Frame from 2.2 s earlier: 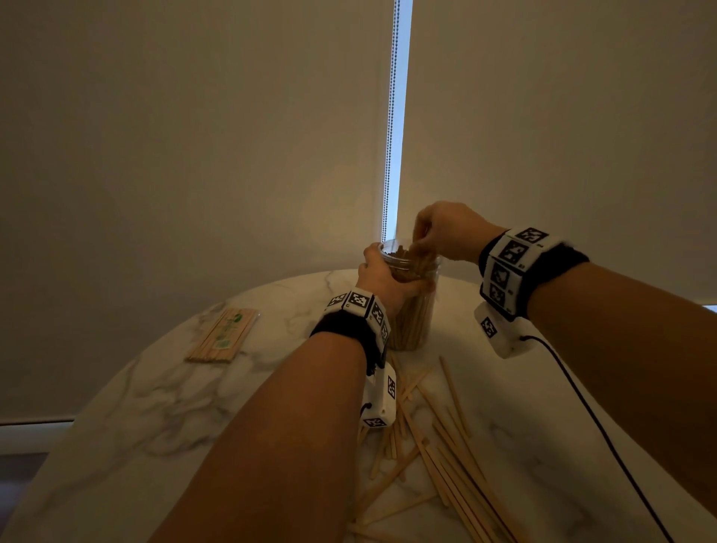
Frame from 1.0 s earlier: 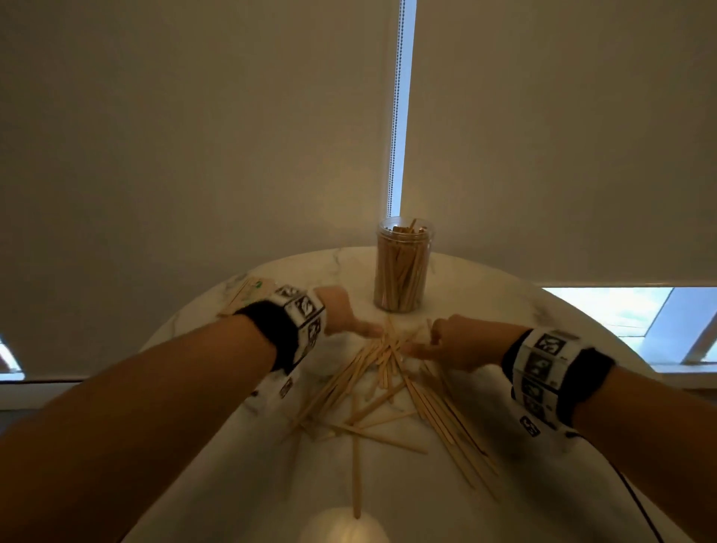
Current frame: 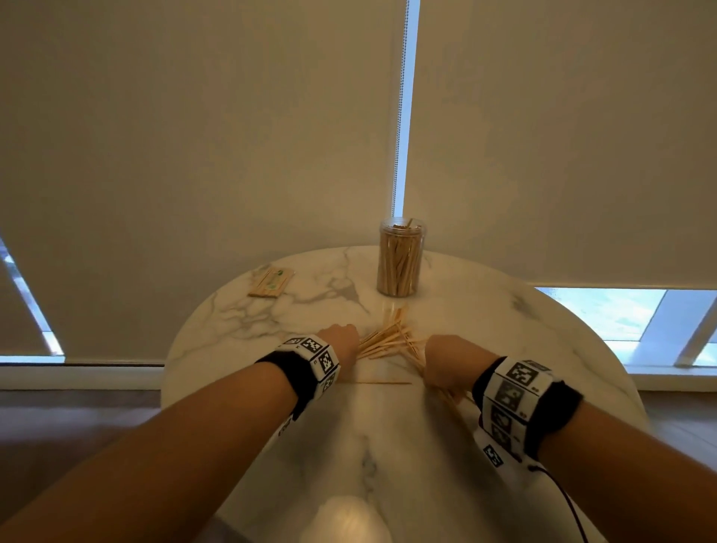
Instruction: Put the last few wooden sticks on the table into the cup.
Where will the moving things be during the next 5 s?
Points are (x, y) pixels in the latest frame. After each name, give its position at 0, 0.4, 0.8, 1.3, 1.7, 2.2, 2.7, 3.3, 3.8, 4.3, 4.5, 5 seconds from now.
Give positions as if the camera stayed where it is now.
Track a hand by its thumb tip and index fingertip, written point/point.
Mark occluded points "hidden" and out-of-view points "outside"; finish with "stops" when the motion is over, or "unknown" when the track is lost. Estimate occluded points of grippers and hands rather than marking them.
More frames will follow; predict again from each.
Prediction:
bunch of wooden sticks: (392, 347) (412, 349) (401, 338) (385, 323) (350, 318) (350, 302) (351, 301) (339, 281) (376, 331) (354, 287) (362, 282) (375, 304)
right hand: (430, 368)/(438, 379) (454, 379)/(459, 393) unknown

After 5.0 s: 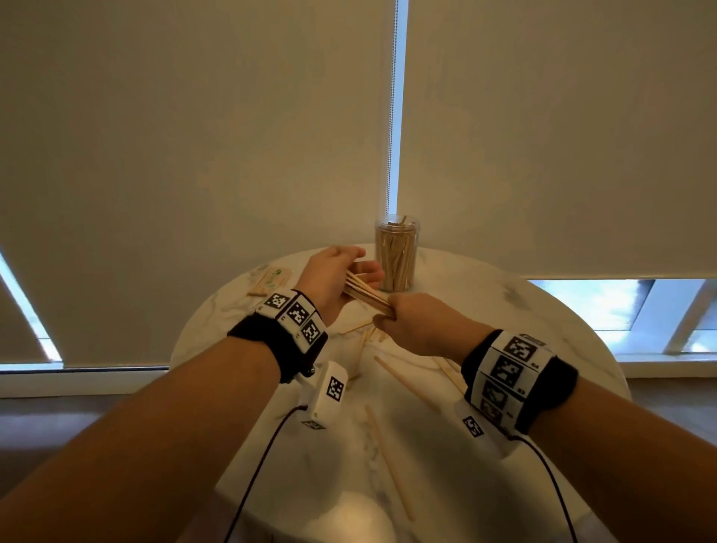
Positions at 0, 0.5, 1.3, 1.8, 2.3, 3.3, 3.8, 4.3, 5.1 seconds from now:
bunch of wooden sticks: (372, 298) (383, 308) (415, 197) (397, 223) (394, 231) (397, 237) (397, 243) (398, 247) hidden
left hand: (354, 250)/(362, 255) (380, 276)/(377, 296) (403, 236)/(367, 218) (410, 237)/(379, 220) (413, 241)/(382, 224) (409, 243)/(381, 223) (409, 241)/(381, 223) (410, 242)/(382, 223) (377, 254)/(351, 241)
right hand: (374, 315)/(386, 320) (384, 332)/(401, 318) (411, 179)/(433, 187) (382, 210)/(400, 211) (390, 205)/(398, 213) (389, 209)/(390, 205) (396, 221)/(402, 214) (394, 211)/(387, 200) (379, 271)/(393, 283)

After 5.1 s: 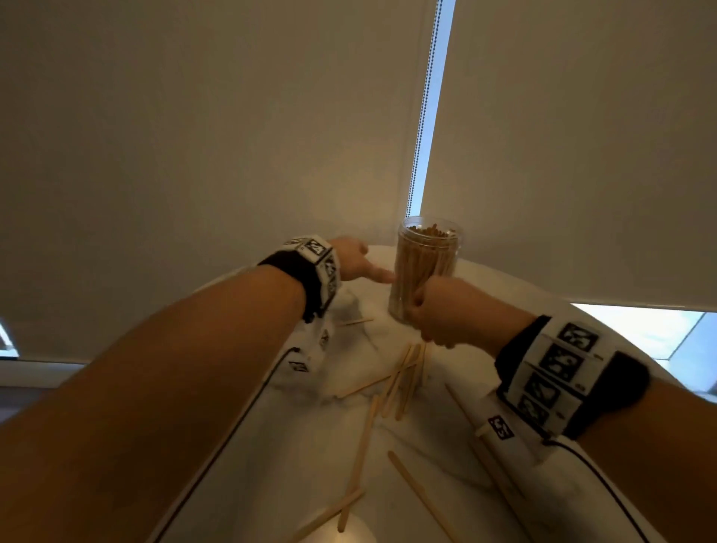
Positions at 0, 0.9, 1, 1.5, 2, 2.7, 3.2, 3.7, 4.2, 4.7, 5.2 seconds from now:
small bunch of wooden sticks: (404, 378) (319, 354) (322, 355) (378, 331) (307, 431) (382, 477) (351, 426) (372, 481) (262, 397) (295, 376) (307, 396)
few thin wooden sticks: (484, 448) (484, 448) (484, 448) (484, 448) (484, 448) (450, 508) (481, 503) (491, 438) (350, 412) (370, 430) (441, 437)
left hand: (400, 276)/(363, 249) (323, 369)/(313, 382) (323, 375)/(323, 395) (365, 316)/(406, 355) (354, 524)/(300, 469) outside/(362, 519) outside/(337, 470) outside/(344, 526) (270, 459)/(258, 461) (297, 398)/(314, 394) (329, 385)/(330, 429)
right hand: (403, 304)/(422, 324) (400, 384)/(408, 387) (400, 384)/(406, 384) (380, 354)/(389, 355) (530, 427)/(505, 407) outside outside (475, 460)/(493, 452) (356, 450)/(373, 441) (383, 471)/(391, 466) (426, 468)/(450, 469)

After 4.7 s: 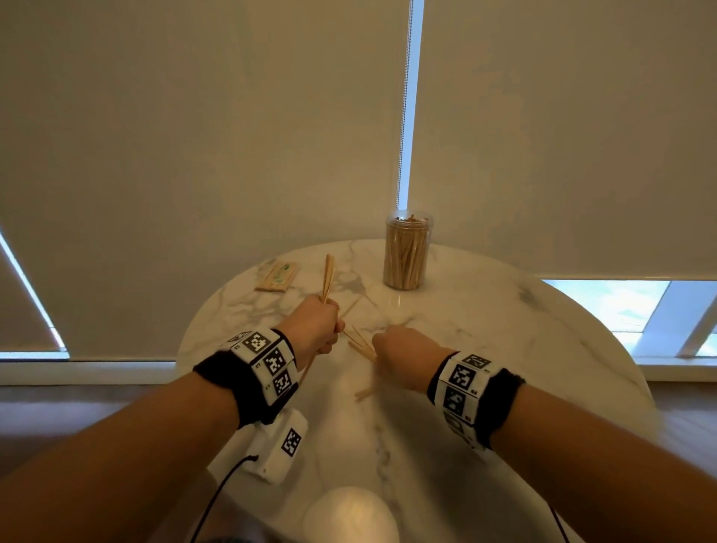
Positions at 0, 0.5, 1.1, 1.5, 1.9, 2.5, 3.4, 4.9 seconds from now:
small bunch of wooden sticks: (323, 308) (331, 321) (338, 315) (355, 323) (378, 339) (376, 318) (383, 319) (421, 213)
few thin wooden sticks: (373, 353) (419, 350) hidden hidden hidden hidden hidden hidden
single wooden stick: (370, 393) (370, 393) (397, 389) (404, 327) hidden hidden hidden hidden
left hand: (326, 315)/(337, 312) (345, 306)/(347, 333) (345, 285)/(353, 306) (373, 287)/(380, 313) (397, 315)/(399, 333) (366, 275)/(379, 286) (385, 272)/(392, 292) (434, 238)/(393, 215)
right hand: (380, 359)/(386, 359) (405, 351)/(420, 352) (423, 376)/(423, 375) (406, 334)/(409, 337) (420, 262)/(421, 269) (381, 322)/(396, 332) (392, 333)/(403, 346) (416, 201)/(420, 203)

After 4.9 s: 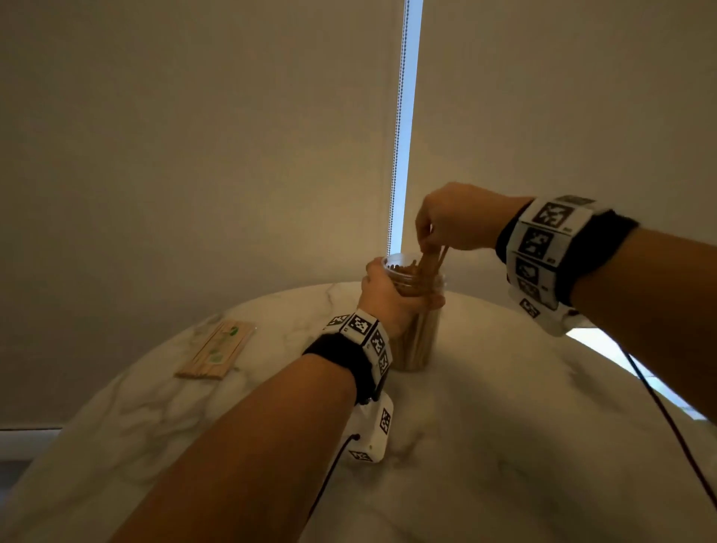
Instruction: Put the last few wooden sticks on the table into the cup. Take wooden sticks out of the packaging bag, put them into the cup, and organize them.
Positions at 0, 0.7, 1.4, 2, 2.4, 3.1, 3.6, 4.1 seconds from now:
small bunch of wooden sticks: (431, 260) (416, 280) (415, 278) hidden hidden hidden hidden hidden
clear plastic packaging bag: (217, 348) (217, 348) (217, 348) (217, 348) (217, 348) (231, 353) (310, 386) (398, 481)
left hand: (454, 302)/(387, 258) (448, 300)/(390, 259) (443, 300)/(385, 259) (442, 300)/(383, 260) (447, 301)/(388, 259) (259, 348)/(229, 336) (301, 394)/(302, 380) (382, 386)/(302, 328)
right hand: (423, 242)/(429, 245) (400, 261)/(406, 263) (422, 263)/(407, 267) (411, 256)/(410, 246) (409, 258)/(399, 263) (405, 245)/(406, 255) (392, 415)/(381, 387) (459, 448)/(446, 453)

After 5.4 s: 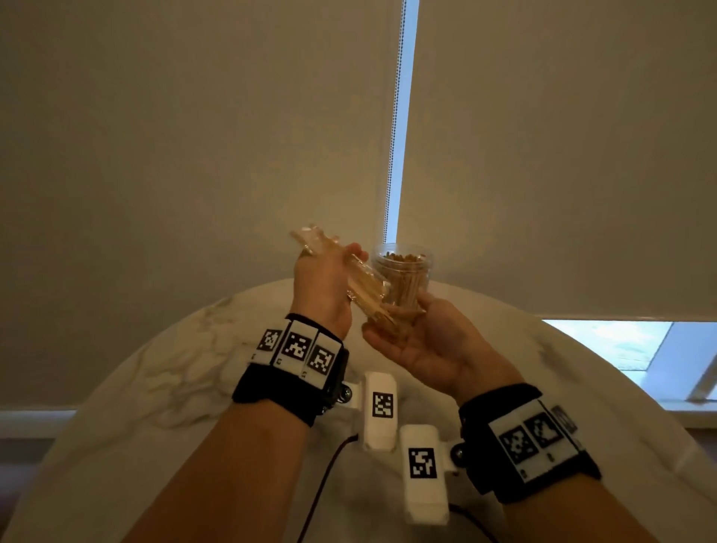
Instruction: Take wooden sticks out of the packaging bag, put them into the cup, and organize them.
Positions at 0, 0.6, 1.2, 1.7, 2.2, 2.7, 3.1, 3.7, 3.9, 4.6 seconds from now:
clear plastic packaging bag: (347, 274) (372, 253) (365, 319) (388, 369) stops
flat bundle of wooden sticks: (367, 293) (397, 315) (507, 290) (452, 298) (426, 281) (418, 279) (422, 286) (427, 281) (416, 270) (512, 258)
left hand: (346, 247)/(343, 236) (321, 194)/(341, 185) (347, 267)/(350, 273) (401, 232)/(417, 277) (424, 237)/(424, 275) (402, 218)/(417, 256) (416, 248)/(417, 281) (426, 255)/(422, 270) (406, 248)/(403, 263) (415, 281)/(353, 241)
right hand: (411, 287)/(375, 299) (410, 312)/(389, 327) (529, 281)/(518, 307) (480, 268)/(489, 300) (455, 240)/(459, 292) (452, 246)/(447, 291) (461, 252)/(465, 287) (452, 235)/(451, 278) (435, 228)/(437, 255) (537, 230)/(542, 281)

